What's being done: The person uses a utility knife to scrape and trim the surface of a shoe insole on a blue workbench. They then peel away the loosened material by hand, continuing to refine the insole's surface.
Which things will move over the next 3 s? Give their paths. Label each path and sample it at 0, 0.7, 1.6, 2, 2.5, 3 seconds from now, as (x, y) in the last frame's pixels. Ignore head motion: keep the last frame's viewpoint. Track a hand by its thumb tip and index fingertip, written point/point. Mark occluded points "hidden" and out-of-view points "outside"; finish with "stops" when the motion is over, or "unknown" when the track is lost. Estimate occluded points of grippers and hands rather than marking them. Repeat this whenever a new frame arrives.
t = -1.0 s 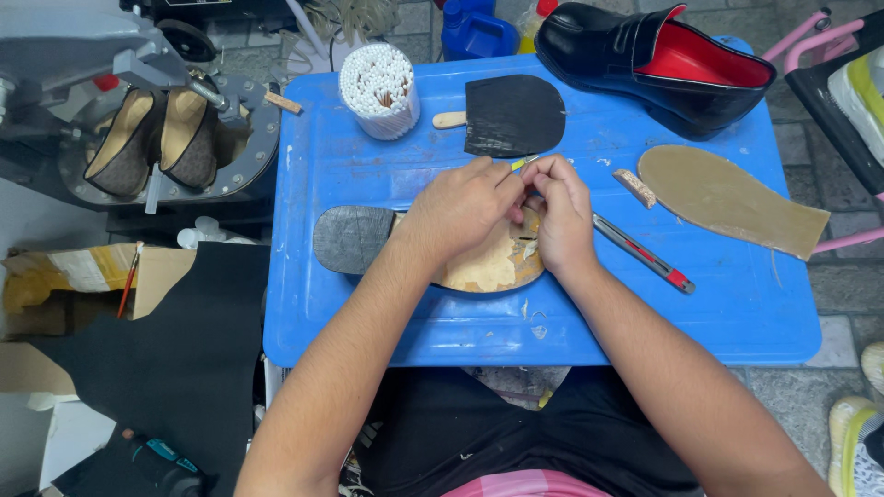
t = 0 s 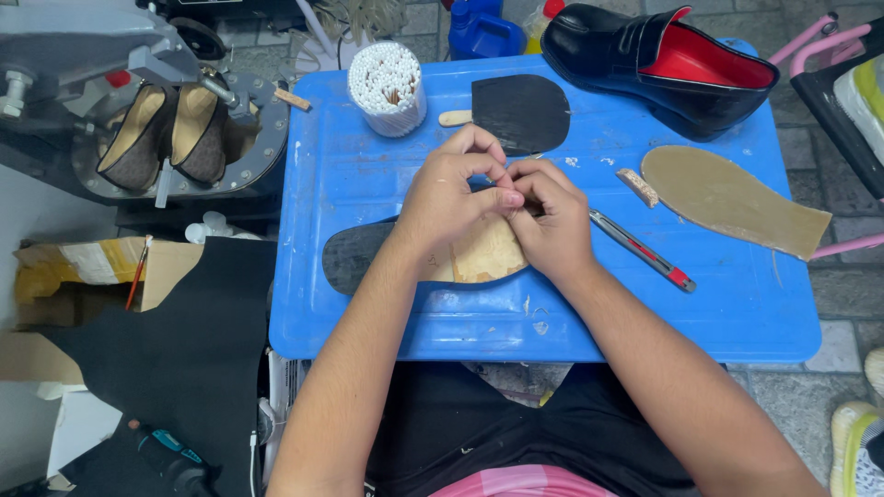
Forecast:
left hand: (520, 202)/(505, 190) (497, 207)/(499, 180) (504, 198)/(501, 189) (520, 192)/(501, 178) (484, 213)/(484, 204) (490, 209)/(490, 195)
right hand: (497, 197)/(508, 196) (544, 159)/(536, 170) (547, 158)/(522, 173) (535, 173)/(523, 173) (527, 179)/(511, 181) (521, 184)/(503, 184)

